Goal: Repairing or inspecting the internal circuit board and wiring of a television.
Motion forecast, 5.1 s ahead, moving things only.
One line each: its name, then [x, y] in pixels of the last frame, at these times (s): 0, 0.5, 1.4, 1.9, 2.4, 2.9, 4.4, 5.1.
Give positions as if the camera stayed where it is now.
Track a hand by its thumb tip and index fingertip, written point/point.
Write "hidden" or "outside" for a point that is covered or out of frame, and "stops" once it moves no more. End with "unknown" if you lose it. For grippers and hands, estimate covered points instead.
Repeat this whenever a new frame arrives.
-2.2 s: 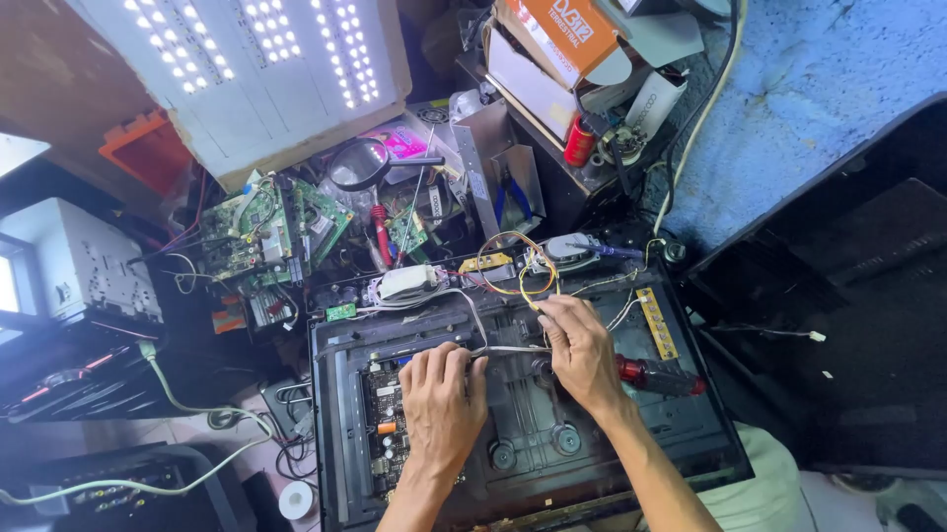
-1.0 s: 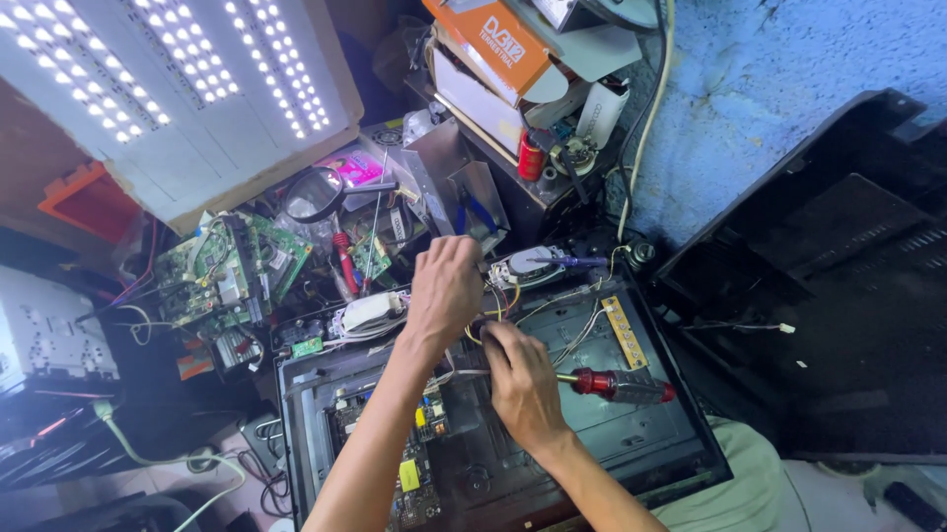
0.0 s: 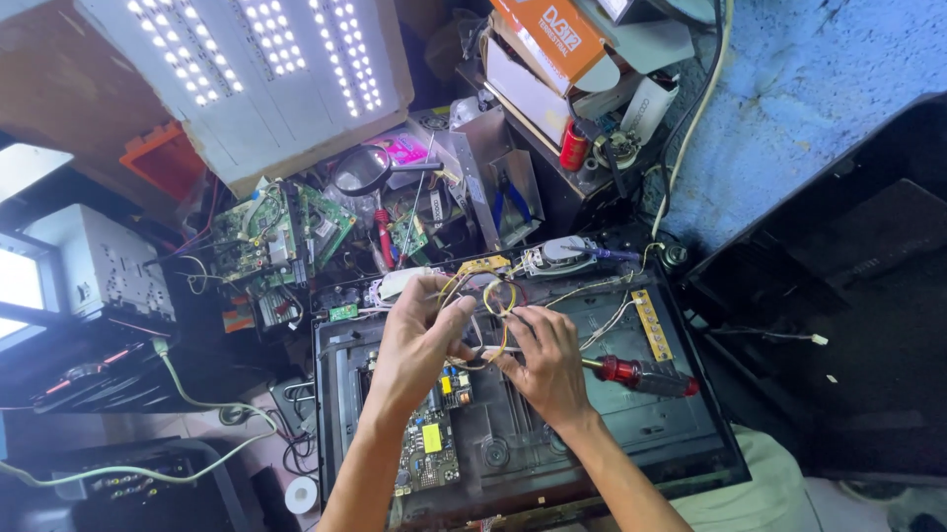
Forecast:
yellow, red and black wire bundle: [488, 313] [453, 371] [524, 445] [521, 482] [454, 470] [427, 456] [449, 503] [463, 464]
left hand: [472, 298]/[464, 286] [423, 343]/[440, 321] [490, 514]/[499, 450] [430, 460]/[441, 436] [394, 444]/[397, 416] [339, 435]/[327, 414] outside outside
right hand: [484, 352]/[504, 316] [444, 460]/[446, 413] [510, 362]/[498, 332] [506, 357]/[495, 347] [454, 491]/[450, 434] [452, 455]/[438, 444] [465, 509]/[439, 474] [438, 531]/[407, 520]

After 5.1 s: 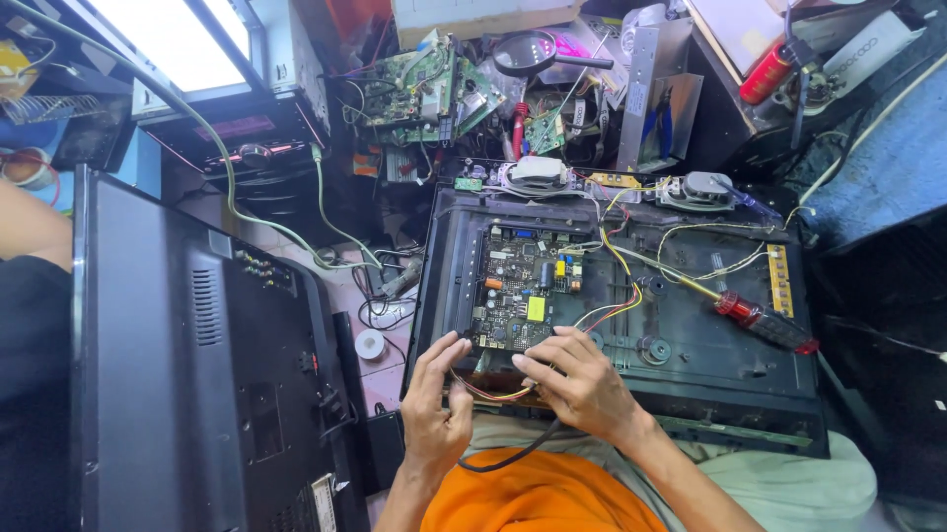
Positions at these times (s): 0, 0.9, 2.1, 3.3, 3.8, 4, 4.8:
yellow, red and black wire bundle: [595, 322] [615, 313] [623, 312] [629, 327] [636, 330] stops
left hand: [455, 389]/[462, 344] [454, 363]/[454, 341] [463, 360]/[466, 344] [471, 352]/[464, 339] [473, 351]/[467, 335] [472, 354]/[476, 332] [465, 353]/[467, 337]
right hand: [537, 381]/[518, 358] [512, 373]/[502, 359] [497, 363]/[489, 350] [479, 350]/[476, 335] [483, 349]/[480, 333] [484, 349]/[479, 332] [500, 347]/[498, 333]

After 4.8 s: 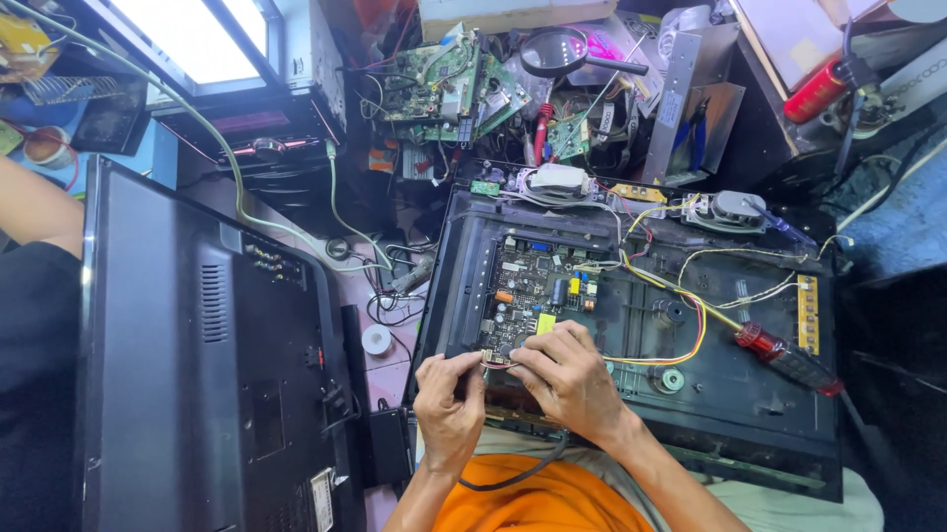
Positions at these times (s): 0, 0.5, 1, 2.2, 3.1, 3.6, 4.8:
yellow, red and black wire bundle: [663, 362] [664, 364] [668, 363] [669, 366] [668, 366] [695, 372] [637, 319]
left hand: [479, 373]/[482, 357] [483, 372]/[487, 358] [484, 371]/[490, 351] [485, 366]/[487, 355] [473, 371]/[481, 367] [517, 394]/[528, 372] [523, 400]/[526, 383]
right hand: [516, 370]/[514, 355] [518, 367]/[515, 351] [519, 369]/[514, 354] [522, 366]/[517, 349] [522, 369]/[521, 354] [578, 388]/[576, 368] [623, 340]/[602, 334]

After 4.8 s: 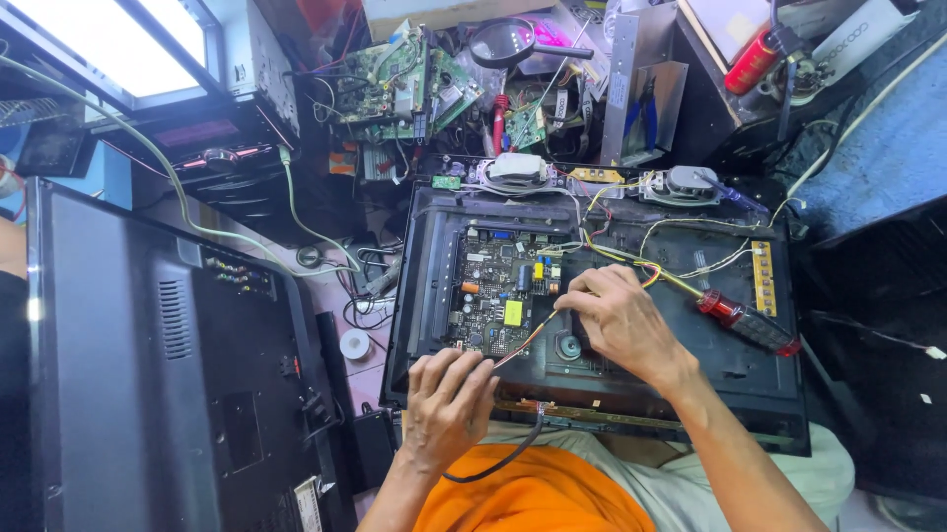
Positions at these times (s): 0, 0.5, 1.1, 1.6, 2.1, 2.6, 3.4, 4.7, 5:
yellow, red and black wire bundle: [592, 290] [635, 325] [639, 317] [641, 327] [636, 317] [637, 324] [639, 326] [600, 316] [607, 312]
left hand: [490, 378]/[490, 361] [504, 360]/[500, 357] [513, 373]/[508, 368] [512, 379]/[509, 374] [507, 367]/[501, 359] [507, 364]/[501, 366] [508, 362]/[504, 363] [525, 374]/[525, 354] [559, 353]/[551, 323]
right hand: [581, 311]/[561, 308] [540, 355]/[538, 336] [543, 350]/[539, 345] [542, 360]/[540, 359] [538, 350]/[542, 332] [541, 345]/[534, 336] [542, 332]/[538, 326] [626, 326]/[615, 305] [632, 321]/[620, 305]

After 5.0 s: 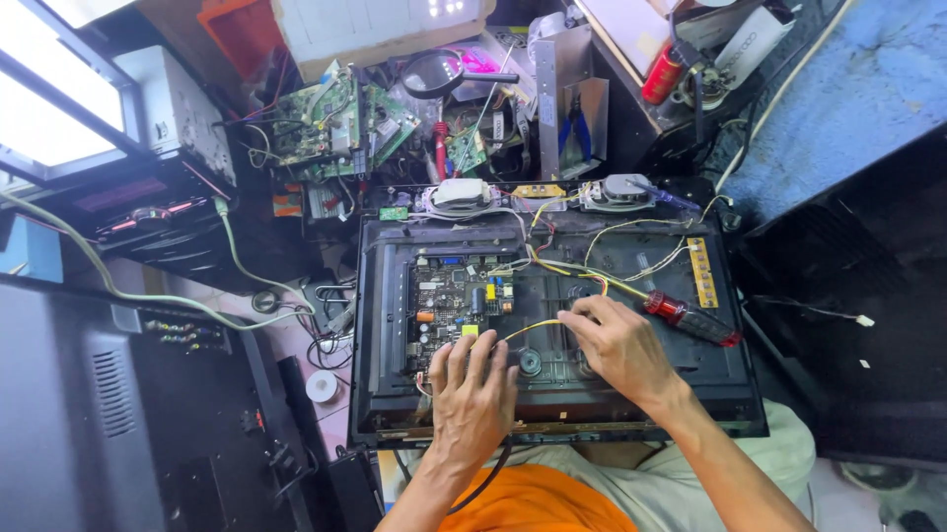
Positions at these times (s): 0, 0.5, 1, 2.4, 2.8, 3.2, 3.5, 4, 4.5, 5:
yellow, red and black wire bundle: [558, 321] [531, 327] [561, 324] [574, 327] [574, 327] [574, 327] [574, 327] [587, 331] [586, 315] [581, 313]
left hand: [512, 371]/[500, 342] [419, 395]/[395, 377] [420, 394]/[381, 363] [372, 312]/[359, 308] [373, 313]/[360, 307] [373, 314]/[359, 306] [371, 306]/[363, 295] [430, 280]/[417, 260] [551, 344]/[548, 330] [577, 336]/[578, 319]
right hand: [577, 329]/[563, 315] [536, 353]/[528, 330] [440, 392]/[428, 353] [462, 384]/[458, 320] [462, 381]/[461, 318] [462, 380]/[461, 318] [464, 388]/[470, 331] [588, 331]/[603, 288] [585, 318]/[592, 280] [593, 336]/[580, 312]

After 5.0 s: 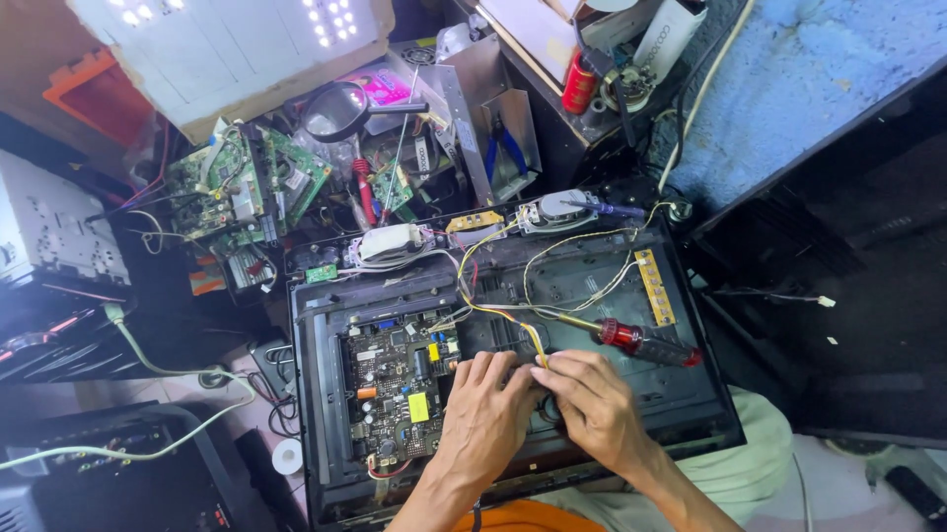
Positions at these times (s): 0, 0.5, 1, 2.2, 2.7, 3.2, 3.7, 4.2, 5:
yellow, red and black wire bundle: [540, 356] [544, 341] [541, 367] [506, 370] [496, 364] [517, 374] [510, 364] [537, 382] [571, 360]
left hand: [535, 390]/[533, 373] [516, 384]/[520, 364] [515, 425]/[496, 395] [522, 422]/[476, 381] [500, 417]/[473, 389] [471, 415]/[471, 388] [470, 416]/[472, 390] [471, 414]/[473, 389] [485, 337]/[478, 319]
right hand: [553, 388]/[533, 369] [547, 345]/[542, 316] [545, 366]/[544, 334] [517, 388]/[492, 338] [505, 393]/[493, 379] [497, 386]/[496, 375] [513, 368]/[497, 329] [543, 350]/[536, 361] [575, 330]/[569, 296]

